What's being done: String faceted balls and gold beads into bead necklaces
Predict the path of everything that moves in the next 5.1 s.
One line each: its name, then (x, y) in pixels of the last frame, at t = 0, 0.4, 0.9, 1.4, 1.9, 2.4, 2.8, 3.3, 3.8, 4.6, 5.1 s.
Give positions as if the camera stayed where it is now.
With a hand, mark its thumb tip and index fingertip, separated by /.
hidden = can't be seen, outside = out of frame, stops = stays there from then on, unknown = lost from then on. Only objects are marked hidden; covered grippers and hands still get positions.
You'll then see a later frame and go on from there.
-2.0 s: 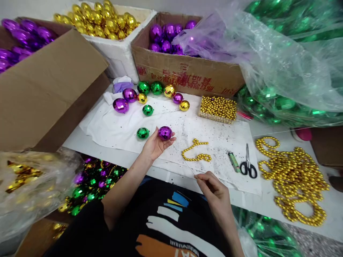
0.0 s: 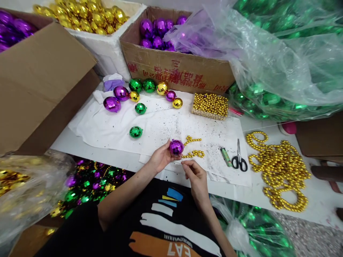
purple faceted ball: (176, 148) (180, 150) (162, 127) (163, 130) (165, 133) (171, 137) (175, 140) (176, 141) (174, 140) (169, 135) (166, 137)
long threading needle: (178, 156) (178, 146) (187, 161) (188, 159) (183, 159) (182, 156) (183, 155) (183, 155) (194, 152) (191, 148) (183, 148)
left hand: (169, 139)/(180, 142) (175, 142)/(183, 145) (158, 124)/(163, 122) (167, 137)/(162, 122) (170, 139)/(166, 126) (171, 139)/(169, 128) (175, 146)/(168, 125) (176, 148)/(170, 126) (175, 144)/(169, 127) (169, 135)/(169, 127) (166, 136)/(166, 128)
right hand: (184, 164)/(182, 164) (184, 161)/(183, 162) (195, 172)/(194, 172) (196, 172)/(193, 173) (193, 170)/(191, 172) (191, 168)/(188, 170) (190, 167)/(188, 167) (190, 166)/(188, 168) (211, 158)/(209, 160) (208, 153)/(206, 154) (196, 157)/(194, 157)

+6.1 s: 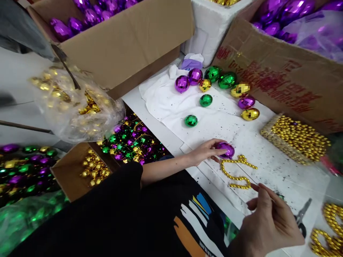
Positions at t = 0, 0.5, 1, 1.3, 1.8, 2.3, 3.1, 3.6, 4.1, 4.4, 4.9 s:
purple faceted ball: (225, 150) (224, 147) (223, 147) (221, 147) (219, 149) (218, 148) (234, 154) (247, 158) (267, 183) stops
long threading needle: (242, 169) (231, 174) (232, 169) (241, 171) (268, 183) (265, 178) (241, 145) (300, 149) outside outside outside
left hand: (228, 151)/(229, 144) (228, 154)/(228, 137) (225, 147)/(225, 139) (224, 143)/(223, 143) (221, 142)/(232, 150) (221, 141)/(231, 149) (248, 138)/(258, 145) (338, 154)/outside (297, 133)/(303, 132) (297, 137)/(298, 130) (313, 131)/(303, 131)
right hand: (261, 187)/(262, 182) (235, 183)/(238, 182) (237, 184)/(239, 184) (253, 188)/(250, 186) (272, 200)/(283, 195) (271, 196)/(274, 184) (262, 179)/(253, 174) (279, 163)/(285, 152) outside outside outside/(341, 195)

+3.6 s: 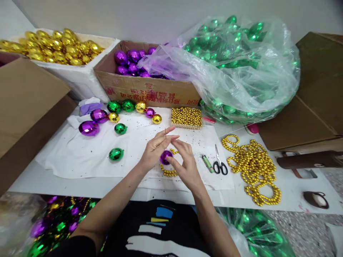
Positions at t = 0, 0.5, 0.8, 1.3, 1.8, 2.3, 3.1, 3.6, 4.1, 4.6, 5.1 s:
purple faceted ball: (166, 157) (188, 164) stops
long threading needle: (166, 141) (213, 119) (215, 123) (208, 125) (183, 140) (176, 145) (169, 158) (168, 159) (168, 159) (167, 160) (165, 159)
left hand: (171, 137)/(179, 136) (181, 121)/(184, 118) (186, 120)/(185, 116) (188, 114)/(186, 116) (169, 141)/(167, 142) (163, 137)/(167, 134) (153, 144)/(158, 139) (152, 145)/(154, 142) (152, 145)/(152, 144) (153, 147)/(153, 145) (118, 153)/(109, 151)
right hand: (168, 154)/(167, 144) (210, 141)/(205, 142) (215, 144)/(209, 144) (210, 144)/(205, 145) (191, 150)/(188, 149) (186, 158)/(184, 159) (181, 170)/(179, 169) (180, 171)/(177, 171) (180, 171)/(177, 172) (178, 172)/(177, 172) (174, 170)/(174, 173)

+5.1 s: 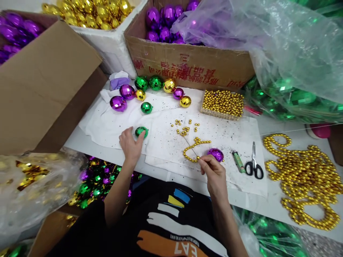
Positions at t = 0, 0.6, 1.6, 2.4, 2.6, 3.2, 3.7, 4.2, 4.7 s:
green faceted ball: (141, 132) (156, 130) (160, 131) (169, 138) (168, 138) (187, 150) (193, 151) (191, 152) (189, 152)
long threading needle: (191, 146) (184, 155) (183, 156) (185, 153) (183, 153) (184, 146) (190, 146) (188, 147) (186, 147)
left hand: (143, 132)/(135, 127) (151, 127)/(157, 126) (155, 130)/(161, 128) (167, 142)/(171, 129) (165, 141)/(168, 130) (169, 139)/(173, 132) (178, 131)/(180, 131) (174, 129)/(175, 127) (174, 129)/(175, 129)
right hand: (199, 160)/(199, 162) (193, 167)/(192, 170) (194, 168)/(193, 171) (193, 164)/(192, 165) (191, 164)/(191, 165) (194, 162)/(194, 163) (201, 163)/(200, 164) (200, 164)/(199, 166) (199, 164)/(197, 166)

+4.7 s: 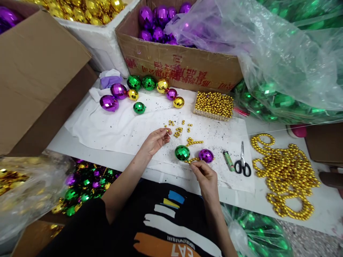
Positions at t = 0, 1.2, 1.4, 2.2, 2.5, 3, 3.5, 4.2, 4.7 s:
green faceted ball: (182, 153) (183, 151) (187, 153) (191, 151) (187, 152) (187, 152) (187, 154) (185, 154) (184, 154)
gold faceted ball: (178, 102) (178, 102) (178, 102) (172, 112) (165, 121) (167, 124) (174, 134) (172, 135) (171, 138)
long threading needle: (179, 148) (180, 147) (184, 149) (187, 144) (184, 147) (183, 146) (183, 148) (180, 146) (178, 146)
left hand: (167, 130)/(169, 130) (172, 132)/(173, 132) (179, 141)/(183, 138) (170, 106)/(173, 109) (160, 116)/(167, 118) (162, 121)/(165, 120) (171, 135)/(176, 125) (168, 139)/(174, 126) (165, 131)/(173, 127)
right hand: (192, 164)/(190, 167) (192, 163)/(190, 166) (195, 162)/(196, 165) (199, 161)/(199, 164) (196, 163)/(197, 166) (194, 162)/(195, 165) (194, 163)/(195, 165) (191, 164)/(194, 163) (191, 163)/(193, 160)

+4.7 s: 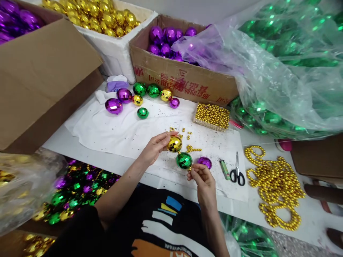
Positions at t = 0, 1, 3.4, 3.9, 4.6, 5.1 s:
green faceted ball: (184, 161) (181, 175) (201, 170) stops
gold faceted ball: (174, 144) (165, 172) (199, 155) stops
long threading needle: (179, 152) (141, 144) hidden outside (190, 156) (186, 155)
left hand: (170, 136)/(177, 133) (134, 123)/(139, 127) (186, 144)/(188, 141) (172, 138)/(175, 138) (169, 139)/(169, 137) (168, 139)/(167, 137)
right hand: (192, 169)/(193, 167) (202, 176)/(196, 173) (329, 118)/(330, 126) (307, 131)/(301, 138) (203, 168)/(200, 167) (201, 170)/(198, 170)

